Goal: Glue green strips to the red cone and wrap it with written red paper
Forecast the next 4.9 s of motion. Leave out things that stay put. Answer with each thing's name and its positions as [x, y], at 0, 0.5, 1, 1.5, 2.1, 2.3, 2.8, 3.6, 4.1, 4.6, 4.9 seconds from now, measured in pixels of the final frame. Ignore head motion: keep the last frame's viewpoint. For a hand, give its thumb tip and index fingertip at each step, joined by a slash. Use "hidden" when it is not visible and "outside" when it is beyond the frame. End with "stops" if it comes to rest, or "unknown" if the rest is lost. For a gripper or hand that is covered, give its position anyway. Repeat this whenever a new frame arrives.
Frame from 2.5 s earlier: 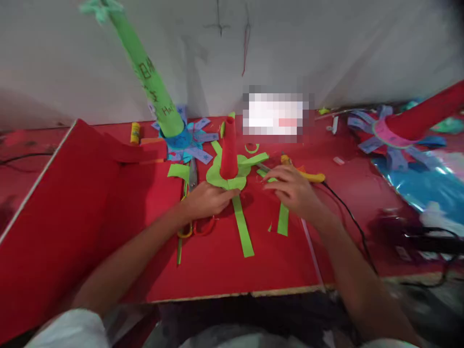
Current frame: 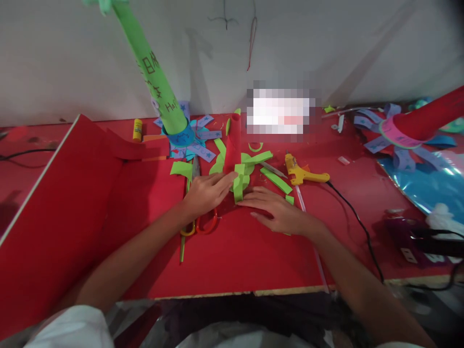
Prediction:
green paper strip: [239, 188] [240, 192] [243, 193] [242, 194] [241, 195] stops
right hand: [252, 212]/[235, 206] [263, 197]/[247, 206] [259, 196]/[238, 188] [254, 198]/[238, 188] [250, 203]/[237, 191] [250, 202]/[239, 192] [261, 189]/[243, 185] [242, 191]/[237, 180] stops

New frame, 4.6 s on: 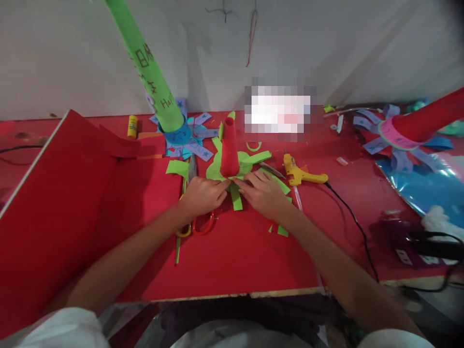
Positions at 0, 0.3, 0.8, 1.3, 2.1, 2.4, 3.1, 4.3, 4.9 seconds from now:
green paper strip: [236, 197] [236, 197] [236, 198] [236, 198] [236, 198] [236, 198] [267, 171] [263, 175] [263, 175]
left hand: [222, 188]/[229, 182] [221, 187]/[228, 181] [220, 188]/[228, 183] [220, 188]/[228, 184] [223, 165]/[217, 141] [241, 153]/[240, 141] [238, 144]/[226, 140] [194, 155]/[197, 152] [202, 172]/[201, 170]
right hand: [241, 190]/[234, 179] [241, 189]/[235, 179] [242, 188]/[235, 179] [241, 189]/[234, 179] [257, 180]/[264, 194] [257, 180]/[263, 194] [267, 180]/[267, 186] [259, 181]/[267, 196] [259, 181]/[267, 196]

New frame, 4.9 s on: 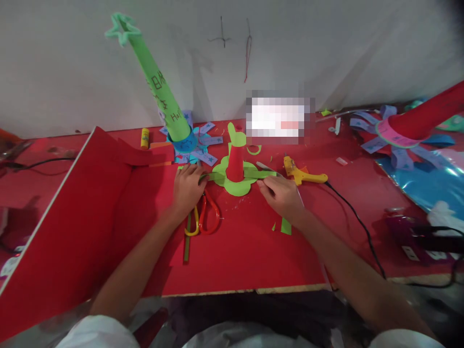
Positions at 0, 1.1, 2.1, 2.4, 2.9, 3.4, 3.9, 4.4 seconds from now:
green paper strip: [286, 226] [286, 218] [258, 185] [247, 203] [250, 211] [241, 219] stops
yellow hot glue gun: [298, 174] [298, 174] [298, 174] [298, 174] [298, 174] [296, 173] [307, 168] [275, 186]
left hand: [208, 176]/[207, 175] [204, 173]/[208, 170] [237, 195]/[238, 185] [242, 202]/[242, 199] [245, 208]/[245, 208] [246, 204]/[250, 206] [243, 203]/[246, 202] [241, 200]/[243, 202]
right hand: [260, 182]/[269, 196] [294, 202]/[291, 208] [265, 187]/[266, 187] [248, 203]/[252, 205] [243, 205]/[251, 212] [308, 177]/[304, 170] [314, 178]/[309, 167] [281, 189]/[275, 179]

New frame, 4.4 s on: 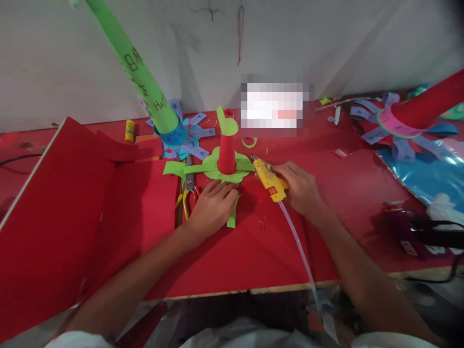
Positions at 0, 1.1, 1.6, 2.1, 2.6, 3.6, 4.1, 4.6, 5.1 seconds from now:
red paper cone with green flower base: [227, 153] [227, 129] [224, 133] stops
green paper strip: [248, 166] [257, 152] stops
green paper strip: [232, 215] [237, 158] [229, 172] [236, 170] [234, 191] [237, 188] [237, 188] [242, 181] [241, 181]
yellow hot glue gun: [270, 181] [269, 181] [272, 177] [278, 176] [281, 173] [276, 179] [267, 183] [272, 178] [272, 178]
left hand: [234, 197]/[237, 198] [234, 146]/[232, 146] [226, 166]/[224, 165] [236, 166]/[240, 160] [238, 179]/[246, 175] [235, 179]/[236, 181] [231, 181]/[237, 182] [229, 177]/[239, 174] [235, 173]/[240, 175]
right hand: [276, 184]/[270, 173] [275, 185]/[268, 175] [270, 177]/[265, 172] [264, 179]/[268, 175] [271, 173]/[275, 172] [269, 181]/[274, 180] [269, 179]/[272, 183] [274, 175]/[276, 179] [273, 176]/[276, 180]

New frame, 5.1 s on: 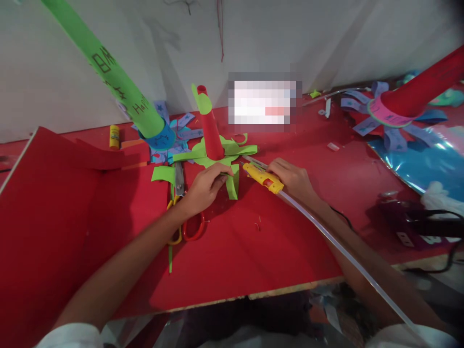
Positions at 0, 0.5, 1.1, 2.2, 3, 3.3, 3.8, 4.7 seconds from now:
left hand: [225, 176]/[231, 177] [228, 185]/[238, 186] [229, 189]/[240, 189] [231, 187]/[238, 165] [236, 190]/[237, 181] stops

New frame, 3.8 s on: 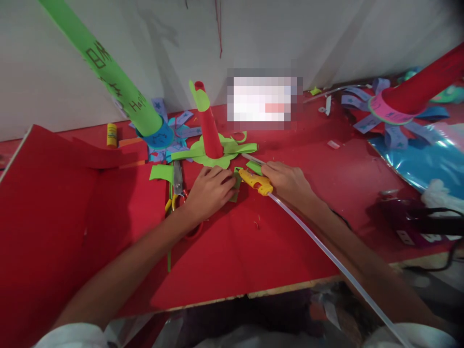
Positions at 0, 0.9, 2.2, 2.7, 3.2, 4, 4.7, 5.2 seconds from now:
green paper strip: [236, 186] [236, 186] [237, 186] [236, 186] [238, 177] [240, 173] [239, 184] [240, 183]
yellow hot glue gun: [257, 183] [259, 183] [263, 184] [260, 184] [267, 174] stops
left hand: [236, 189]/[234, 182] [234, 188]/[235, 182] [236, 189]/[234, 184] [236, 189]/[234, 183] [247, 207]/[243, 183] [225, 185]/[235, 178] [230, 186]/[236, 186] [231, 186]/[239, 183]
right hand: [261, 178]/[263, 179] [263, 180]/[266, 181] [264, 182]/[271, 184] [261, 181]/[266, 182] [270, 173]/[276, 178] stops

